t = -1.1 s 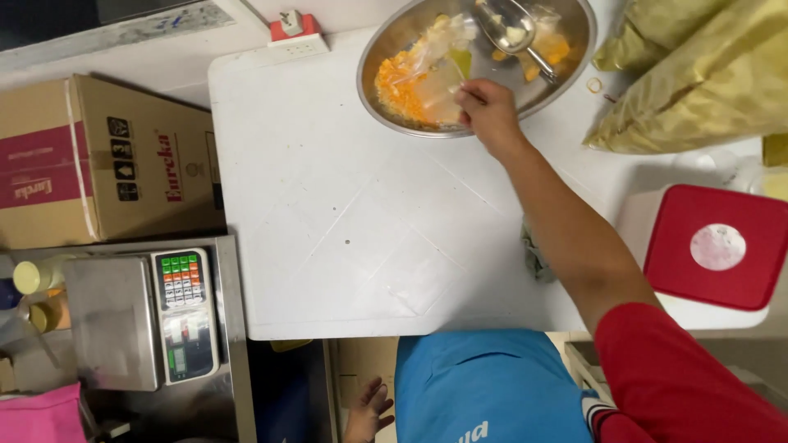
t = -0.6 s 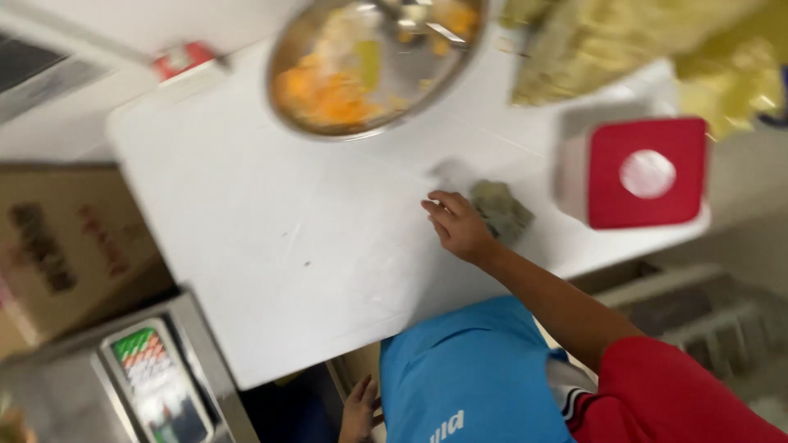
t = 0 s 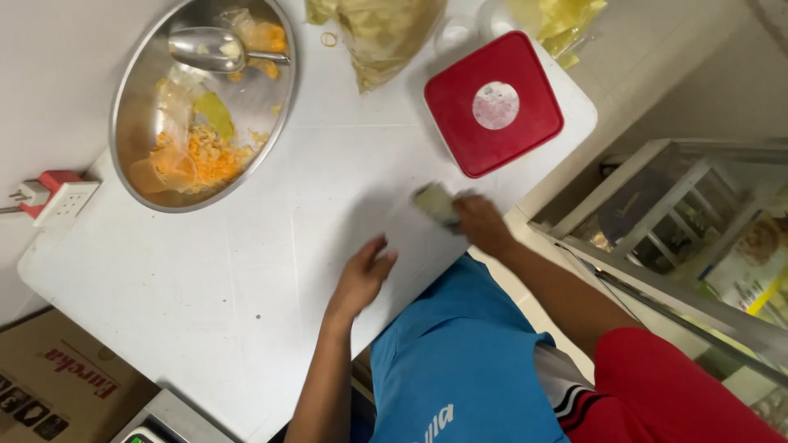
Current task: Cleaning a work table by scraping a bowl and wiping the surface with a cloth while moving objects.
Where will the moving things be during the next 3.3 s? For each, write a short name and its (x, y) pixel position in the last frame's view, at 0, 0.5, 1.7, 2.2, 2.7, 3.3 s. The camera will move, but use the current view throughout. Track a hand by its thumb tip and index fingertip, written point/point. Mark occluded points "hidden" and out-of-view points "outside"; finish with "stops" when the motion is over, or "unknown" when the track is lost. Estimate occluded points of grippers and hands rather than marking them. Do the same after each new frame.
gray-green cloth: (438, 206) (557, 121) (472, 127) (464, 148) (464, 148) (505, 74)
square container with red lid: (494, 105) (494, 103) (334, 123) (349, 147) (348, 123) (341, 118)
left hand: (398, 255)/(384, 241) (472, 150)/(455, 150) (327, 174)/(323, 173) (328, 194)/(326, 193) (323, 173)/(321, 170) (400, 334)/(399, 326)
right hand: (454, 219)/(452, 204) (551, 146)/(561, 125) (488, 153)/(483, 127) (383, 78)/(383, 67) (421, 104)/(417, 92) (504, 104)/(494, 87)

